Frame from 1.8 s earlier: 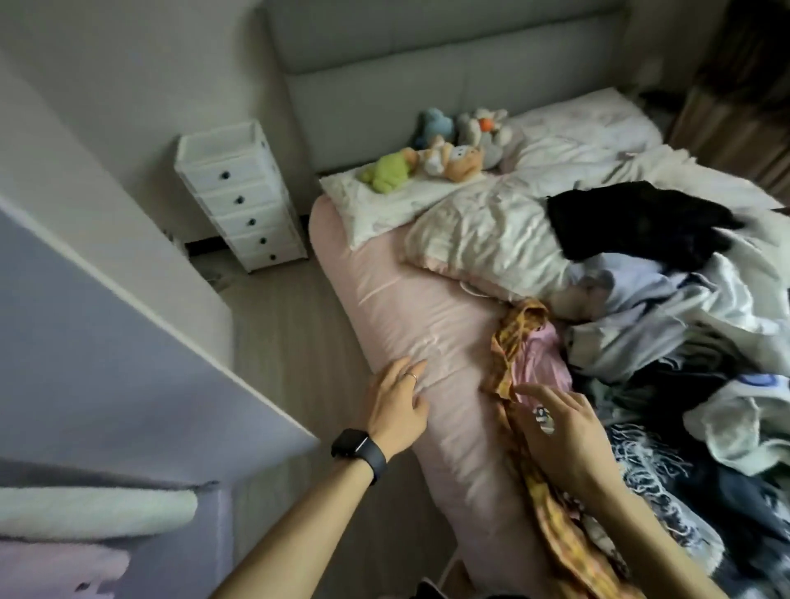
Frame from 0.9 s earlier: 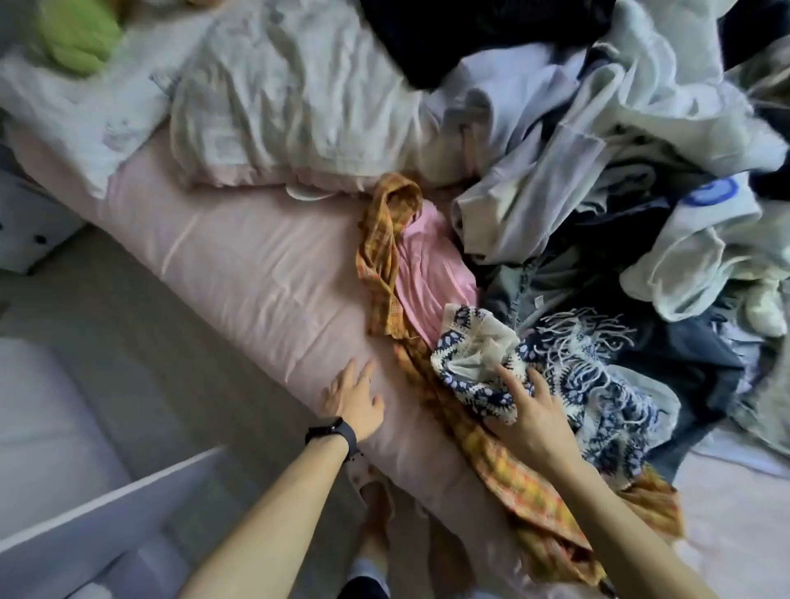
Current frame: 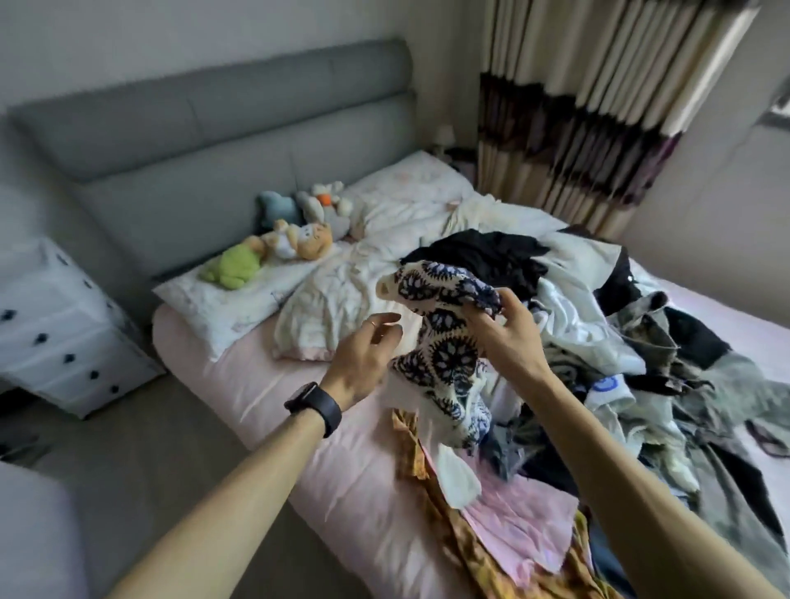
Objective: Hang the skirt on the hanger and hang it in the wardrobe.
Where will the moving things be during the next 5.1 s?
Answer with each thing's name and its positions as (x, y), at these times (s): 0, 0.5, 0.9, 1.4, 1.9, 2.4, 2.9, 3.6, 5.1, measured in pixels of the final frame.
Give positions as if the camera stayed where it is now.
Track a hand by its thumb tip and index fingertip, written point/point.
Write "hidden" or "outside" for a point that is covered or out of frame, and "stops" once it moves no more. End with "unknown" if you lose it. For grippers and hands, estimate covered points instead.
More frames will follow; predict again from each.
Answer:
cream and navy crochet cardigan: (447, 352) (271, 322) (134, 485) outside outside outside hidden hidden hidden
left hand: (404, 329)/(401, 323) (221, 237)/(207, 229) (8, 363)/outside outside outside unknown
right hand: (464, 303)/(470, 301) (363, 216)/(361, 203) (215, 480)/(215, 387) outside outside outside outside outside unknown

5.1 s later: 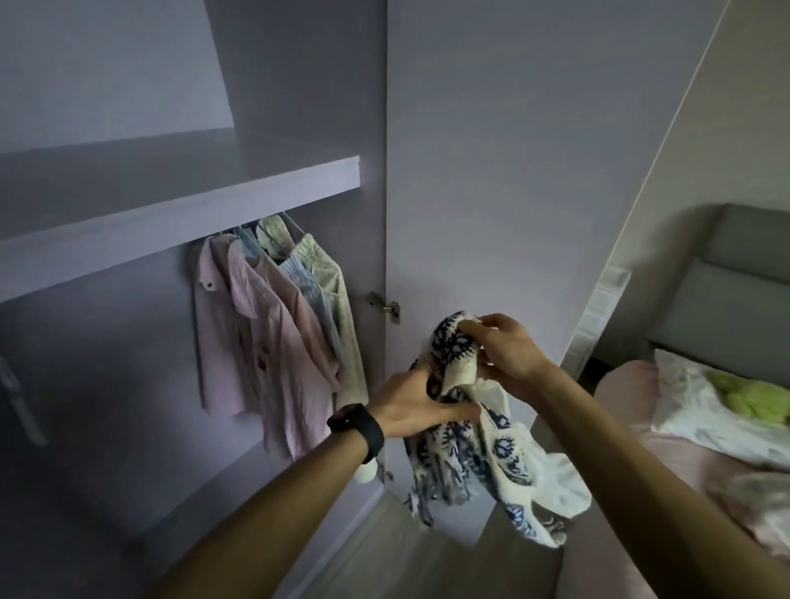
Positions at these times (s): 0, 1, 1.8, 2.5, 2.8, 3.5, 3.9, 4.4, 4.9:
cream and navy crochet cardigan: (475, 438) (336, 445) (230, 517) (282, 533) (254, 529) (229, 515) (227, 531) (181, 585) outside
left hand: (481, 404)/(461, 380) (273, 339)/(273, 338) outside (163, 549)/(111, 581) (68, 515)/(59, 574) (73, 519)/(65, 518) (64, 480)/(35, 508) (116, 486)/(70, 490) (126, 497)/(93, 505)
right hand: (457, 322)/(465, 329) (341, 371)/(342, 381) (332, 291)/(336, 296) (309, 354)/(317, 352) (306, 357)/(313, 356) (280, 370)/(292, 380) (247, 378)/(279, 382) (213, 444)/(182, 444) (115, 488)/(105, 478)

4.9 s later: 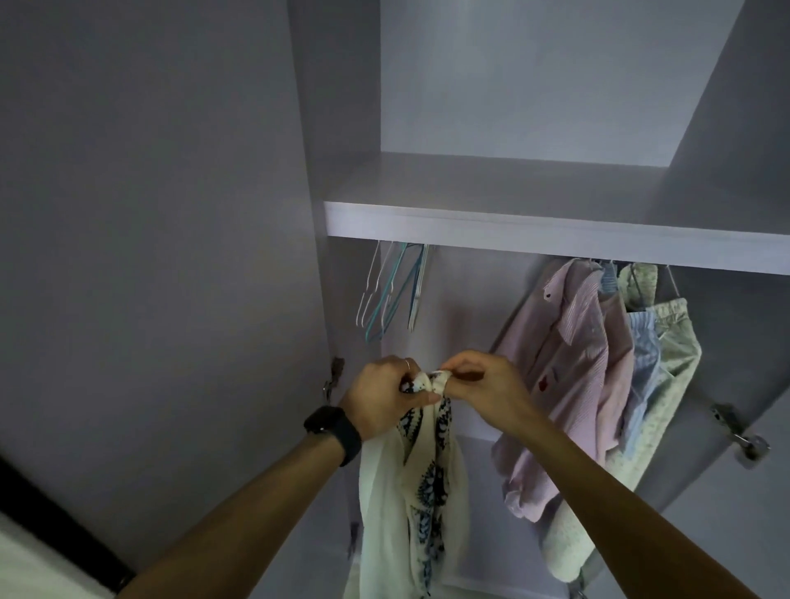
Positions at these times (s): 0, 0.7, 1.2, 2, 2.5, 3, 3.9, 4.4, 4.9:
cream and navy crochet cardigan: (413, 482) (356, 428) (334, 448) (332, 442) (407, 502) outside outside (551, 595) (539, 555)
white wire hanger: (418, 290) (420, 288) (422, 284) (452, 269) (521, 365) (549, 484) (569, 515) (630, 453) (645, 457)
left hand: (438, 394)/(421, 383) (314, 350)/(318, 345) (330, 351)/(329, 317) (322, 346)/(323, 320) (425, 405)/(413, 424) (515, 520)/(522, 541) (569, 531)/(564, 525) (460, 519)/(462, 519) (431, 479)/(433, 477)
right hand: (436, 384)/(438, 374) (416, 307)/(424, 315) (410, 304)/(413, 323) (451, 275)/(437, 303) (565, 446)/(553, 471) outside (584, 535)/(617, 579) (633, 460)/(639, 481) (654, 461)/(665, 488)

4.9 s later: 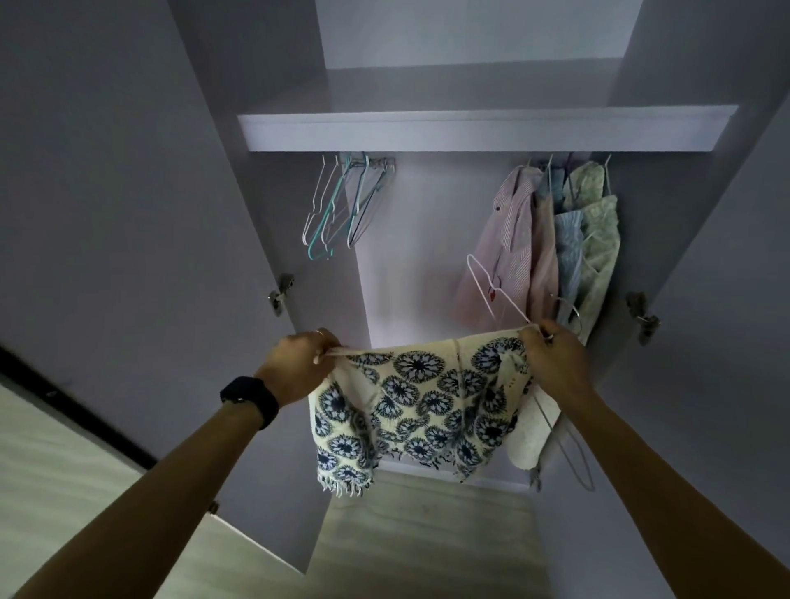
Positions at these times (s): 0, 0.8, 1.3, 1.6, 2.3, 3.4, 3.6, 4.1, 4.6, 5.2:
cream and navy crochet cardigan: (417, 405) (395, 441) (463, 433) (463, 414) (443, 361) (446, 358) (452, 351) (423, 356) (442, 345) (407, 329)
white wire hanger: (531, 333) (529, 418) (500, 356) (513, 330) (501, 209) (426, 262) (429, 259) (402, 257) (437, 265) (435, 240)
left hand: (331, 351)/(336, 352) (414, 334)/(404, 343) (491, 364)/(476, 342) (500, 322)/(496, 324) (456, 200)/(462, 202) (391, 248)/(395, 251) (394, 247)/(400, 250) (366, 240)/(370, 243) (408, 259)/(409, 261) (351, 220)/(359, 222)
right hand: (528, 332)/(530, 351) (528, 400)/(538, 434) (501, 354)/(499, 381) (524, 328)/(518, 329) (466, 279)/(464, 290) (509, 234)/(512, 262) (515, 255)/(512, 249) (543, 247)/(540, 259) (496, 219)/(488, 223) (470, 262)/(483, 280)

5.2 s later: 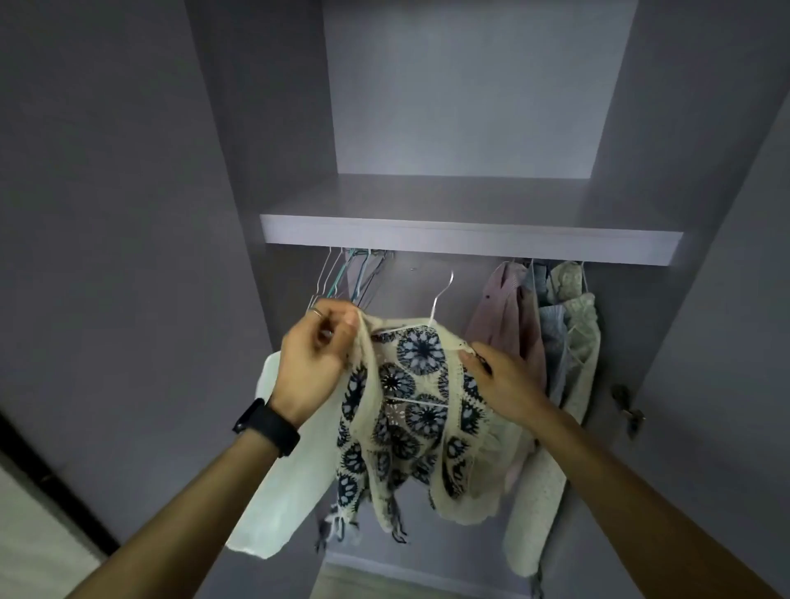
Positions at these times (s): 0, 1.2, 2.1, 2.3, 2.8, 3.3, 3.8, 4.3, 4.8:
cream and navy crochet cardigan: (401, 420) (399, 454) (401, 449) (391, 455) (400, 438) (423, 456) (437, 413) (448, 369) (461, 338)
white wire hanger: (428, 336) (408, 382) (409, 366) (399, 367) (416, 362) (428, 364) (446, 338) (468, 302) (494, 272)
left hand: (355, 319)/(362, 321) (401, 371)/(406, 371) (382, 370)/(379, 364) (408, 349)/(407, 348) (413, 332)/(413, 338) (426, 337)/(425, 340) (406, 318)/(411, 282) (420, 253)/(421, 223) (419, 252)/(421, 225)
right hand: (460, 355)/(472, 371) (468, 358)/(462, 365) (445, 364)/(444, 370) (429, 370)/(428, 376) (448, 376)/(446, 374) (468, 380)/(470, 385) (482, 364)/(480, 370) (479, 328)/(483, 328) (496, 285)/(504, 283)

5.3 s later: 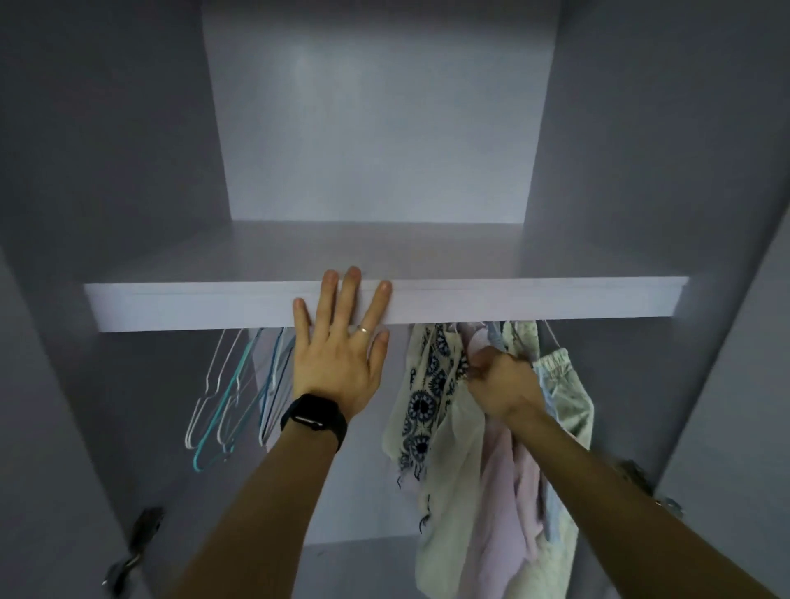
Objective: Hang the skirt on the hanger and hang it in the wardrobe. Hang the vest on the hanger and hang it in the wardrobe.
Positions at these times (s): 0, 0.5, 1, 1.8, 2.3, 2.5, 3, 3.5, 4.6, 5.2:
left hand: (382, 327)/(376, 279) outside/(611, 537) unknown
right hand: (477, 369)/(474, 371) outside unknown

